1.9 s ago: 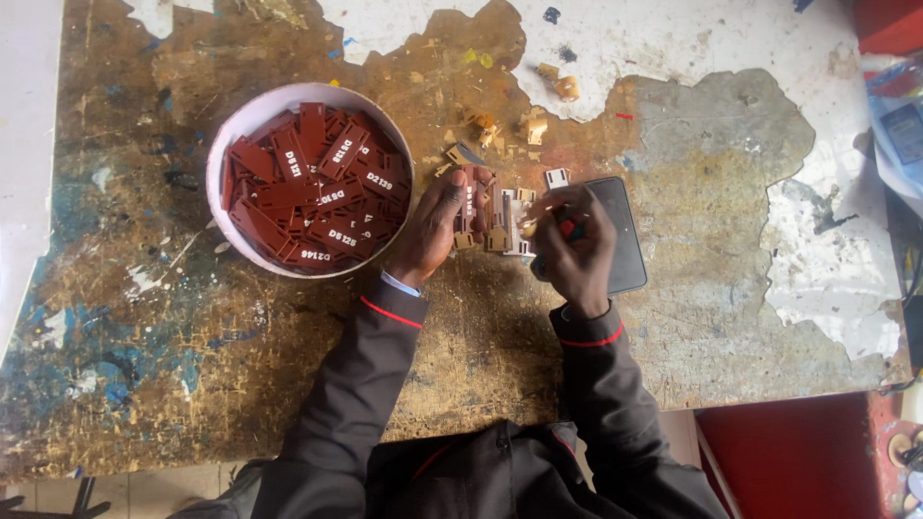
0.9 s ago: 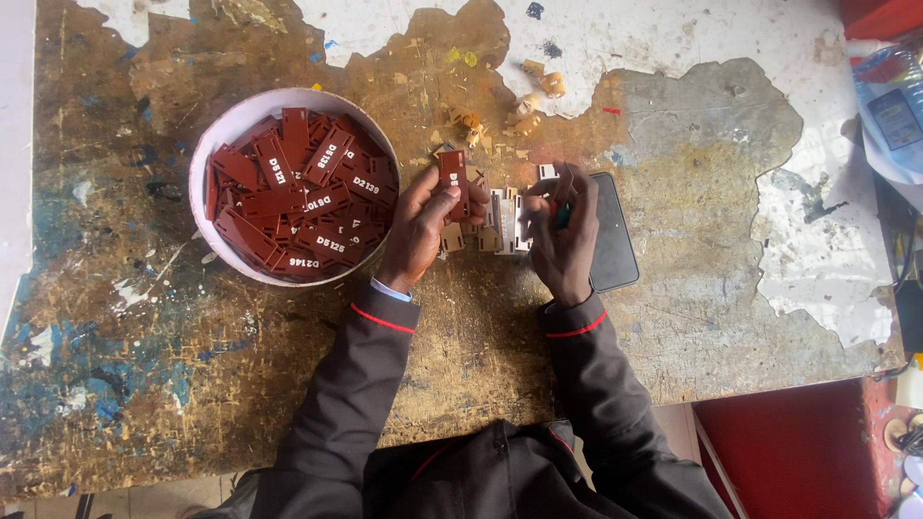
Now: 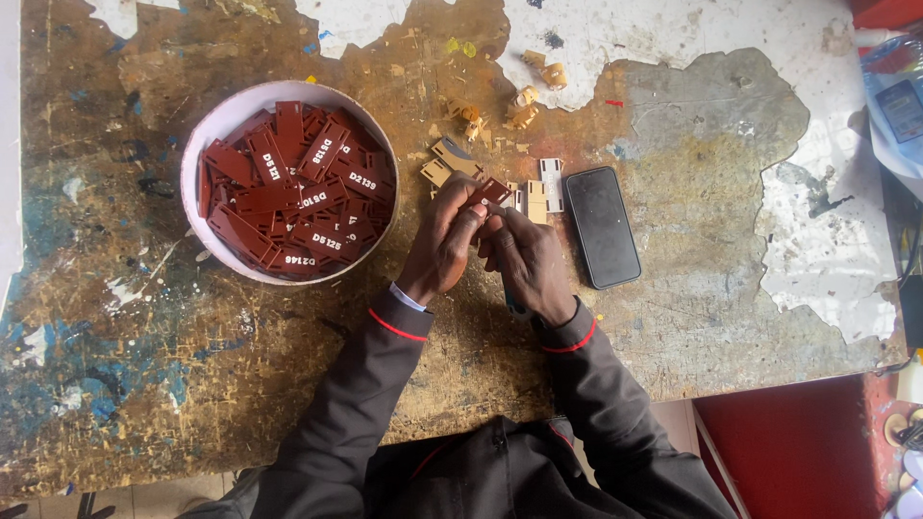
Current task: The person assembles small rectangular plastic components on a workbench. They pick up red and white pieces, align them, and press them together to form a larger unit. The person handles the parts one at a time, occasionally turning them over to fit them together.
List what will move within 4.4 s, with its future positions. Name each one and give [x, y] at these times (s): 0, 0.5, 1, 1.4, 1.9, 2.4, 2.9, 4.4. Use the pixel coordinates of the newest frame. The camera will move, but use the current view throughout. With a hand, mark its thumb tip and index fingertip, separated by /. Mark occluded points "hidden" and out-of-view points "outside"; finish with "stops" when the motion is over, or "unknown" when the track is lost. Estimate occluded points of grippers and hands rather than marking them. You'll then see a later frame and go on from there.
dark red tag marked D5 182: [485, 199] [486, 198] [487, 202] [487, 201] [487, 204] [470, 192] [454, 188] [493, 201]
teal and red utility knife: [508, 274] [507, 273] hidden hidden hidden hidden hidden [509, 220]
left hand: [484, 203]/[498, 203] [489, 201]/[494, 205] [485, 205]/[496, 212] [483, 206]/[497, 208] [484, 207]/[502, 207] [486, 211]/[487, 178] [488, 204]/[480, 184] [489, 212]/[508, 198]
right hand: [493, 216]/[477, 229] [490, 219]/[478, 241] [492, 227]/[476, 236] [493, 227]/[474, 223] [489, 228]/[476, 241] [494, 229]/[483, 244] [489, 226]/[484, 248] [503, 220]/[489, 236]

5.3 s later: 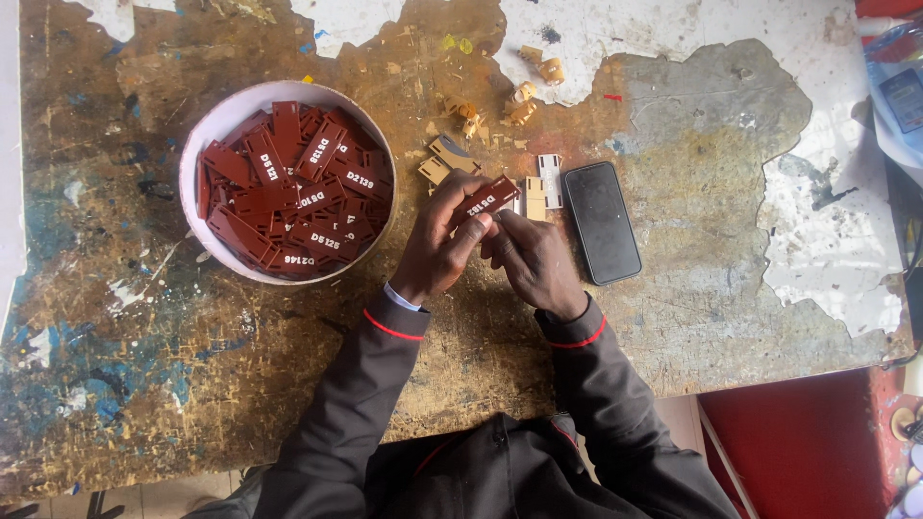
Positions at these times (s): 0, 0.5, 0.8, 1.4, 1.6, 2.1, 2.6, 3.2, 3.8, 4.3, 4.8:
dark red tag marked D5 182: [486, 200] [465, 181] [469, 184] [458, 181] [444, 175] [451, 172] [457, 172] [460, 173] stops
teal and red utility knife: [506, 223] [524, 270] [518, 253] [507, 238] [492, 248] [490, 212] [500, 199] [505, 197] [509, 196] [513, 201] [515, 200]
left hand: [484, 212]/[498, 188] [474, 196]/[473, 157] [476, 199]/[479, 174] [488, 205]/[469, 159] [465, 187]/[454, 161] [475, 200]/[468, 159] [475, 200]/[472, 158] [468, 196]/[468, 148] [467, 199]/[469, 151] [474, 198]/[472, 144] [474, 197]/[476, 146]
right hand: [490, 227]/[487, 249] [505, 223]/[490, 252] [511, 215]/[489, 235] [475, 242]/[480, 241] [493, 264]/[477, 221] [488, 223]/[480, 176] [491, 218]/[478, 189] [494, 218]/[482, 188] [496, 216]/[479, 189] [504, 220]/[482, 189] [504, 220]/[484, 191]

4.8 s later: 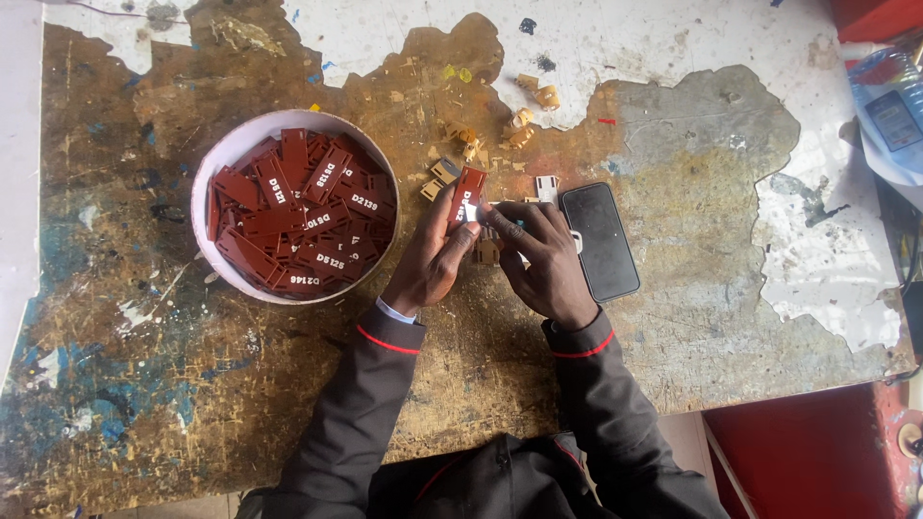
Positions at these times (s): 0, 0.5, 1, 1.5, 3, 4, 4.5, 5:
dark red tag marked D5 182: [466, 199] [466, 199] [463, 199] [447, 195] [493, 229] [489, 223] [492, 228] [494, 230]
teal and red utility knife: [513, 222] [513, 222] [517, 221] [515, 260] [541, 238] [521, 296] stops
left hand: [474, 219]/[474, 171] [475, 219]/[476, 174] [475, 217]/[476, 173] [459, 212]/[462, 176] [516, 258]/[521, 203] [482, 230]/[498, 210] [478, 233]/[497, 221] [482, 236]/[499, 227]
right hand: [503, 241]/[483, 214] [502, 240]/[482, 214] [505, 236]/[489, 206] [512, 247]/[488, 212] [498, 225]/[504, 224] [497, 240]/[484, 272] [489, 240]/[480, 279] [490, 243]/[483, 285]

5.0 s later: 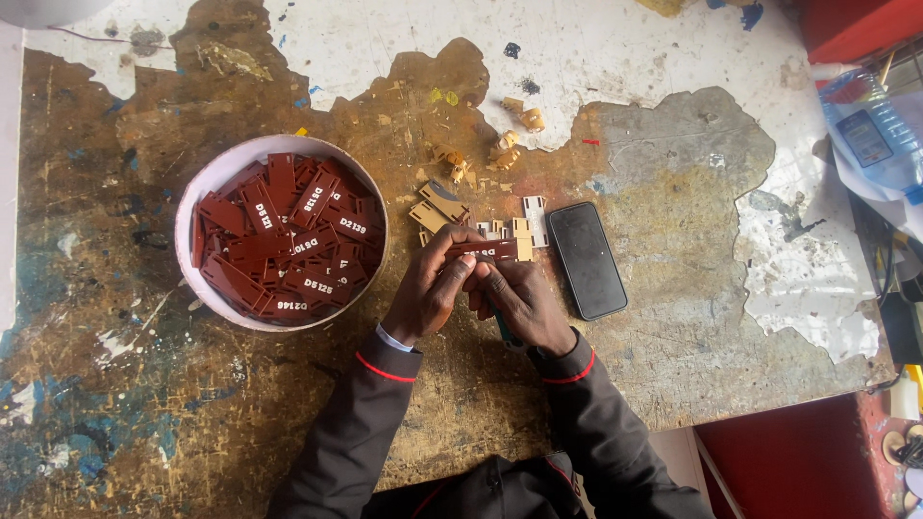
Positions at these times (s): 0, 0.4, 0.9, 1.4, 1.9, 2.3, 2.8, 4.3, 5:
dark red tag marked D5 182: [482, 251] [482, 255] [481, 257] [484, 252] [483, 252] [482, 254] [481, 257] [459, 223] [460, 217]
teal and red utility knife: [503, 319] [502, 321] [502, 320] [505, 320] [507, 323] hidden hidden [504, 286] [485, 270]
left hand: [469, 257]/[487, 247] [469, 257]/[487, 252] [463, 258]/[476, 254] [464, 258]/[481, 246] [474, 260]/[488, 247] [474, 260]/[487, 249] [475, 262]/[487, 256] [453, 242]/[457, 215] [456, 247]/[459, 195]
right hand: [477, 263]/[472, 305] [476, 267]/[472, 310] [474, 269]/[471, 311] [481, 269]/[471, 303] [479, 270]/[475, 303] [478, 270]/[475, 304] [476, 273]/[474, 312] [512, 269]/[484, 263] [461, 277]/[467, 241]

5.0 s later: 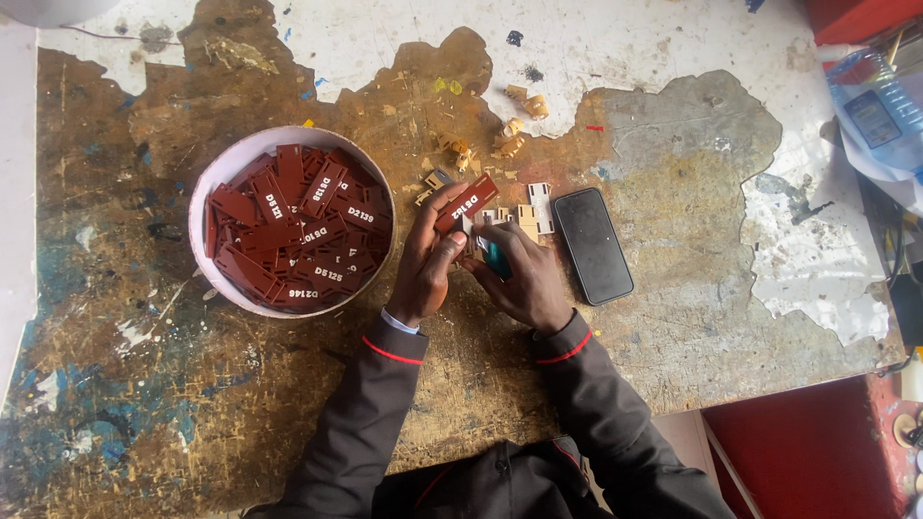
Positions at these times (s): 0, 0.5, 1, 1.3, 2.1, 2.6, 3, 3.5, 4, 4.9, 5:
dark red tag marked D5 182: [466, 203] [467, 205] [465, 206] [470, 220] [482, 223] [464, 217] [439, 213] [300, 159] stops
teal and red utility knife: [492, 255] [489, 255] [507, 246] [532, 244] [550, 244] [506, 259] [530, 244] [527, 236] stops
left hand: [463, 232]/[465, 181] [462, 233]/[468, 187] [462, 230]/[464, 187] [471, 233]/[473, 202] [456, 213]/[466, 197] [457, 219]/[457, 184] [444, 221]/[416, 186] [417, 212]/[419, 191] [449, 218]/[455, 216] [430, 206]/[426, 195] [425, 207]/[420, 196]
right hand: [468, 263]/[474, 226] [469, 262]/[469, 228] [479, 251]/[495, 212] [532, 223]/[534, 192] [514, 237]/[549, 197] [485, 251]/[493, 219] [496, 237]/[521, 196] [499, 229]/[519, 190] [495, 230]/[507, 196] [501, 225]/[516, 192] [502, 224]/[517, 190]

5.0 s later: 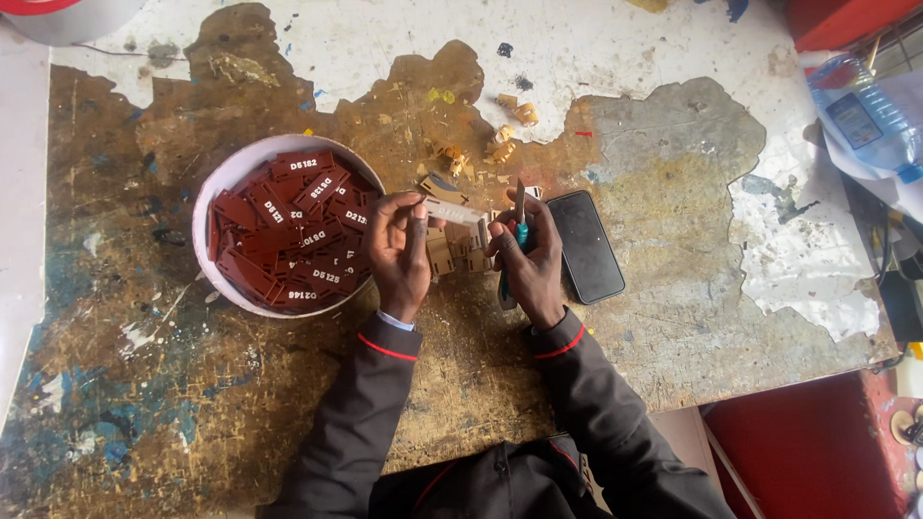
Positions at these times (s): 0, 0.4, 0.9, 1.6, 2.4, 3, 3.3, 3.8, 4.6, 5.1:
teal and red utility knife: [518, 238] [505, 245] [512, 245] [491, 278] stops
pale slotted tag: [482, 235] [465, 283] stops
left hand: [422, 209]/[418, 198] [461, 219]/[436, 184] [480, 225]/[474, 214] [476, 224]/[452, 208] [474, 227]/[448, 209] [475, 227]/[450, 213] [477, 226]/[450, 213] [475, 226]/[448, 214] [465, 222]/[437, 207] [472, 224]/[432, 173]
right hand: [497, 225]/[511, 193] [481, 239]/[491, 201] [486, 232]/[499, 203] [485, 238]/[468, 251] [486, 241]/[471, 255] [482, 242]/[469, 257] [483, 243]/[470, 260] [482, 243]/[470, 261] [478, 246]/[462, 260] [475, 249]/[463, 265]

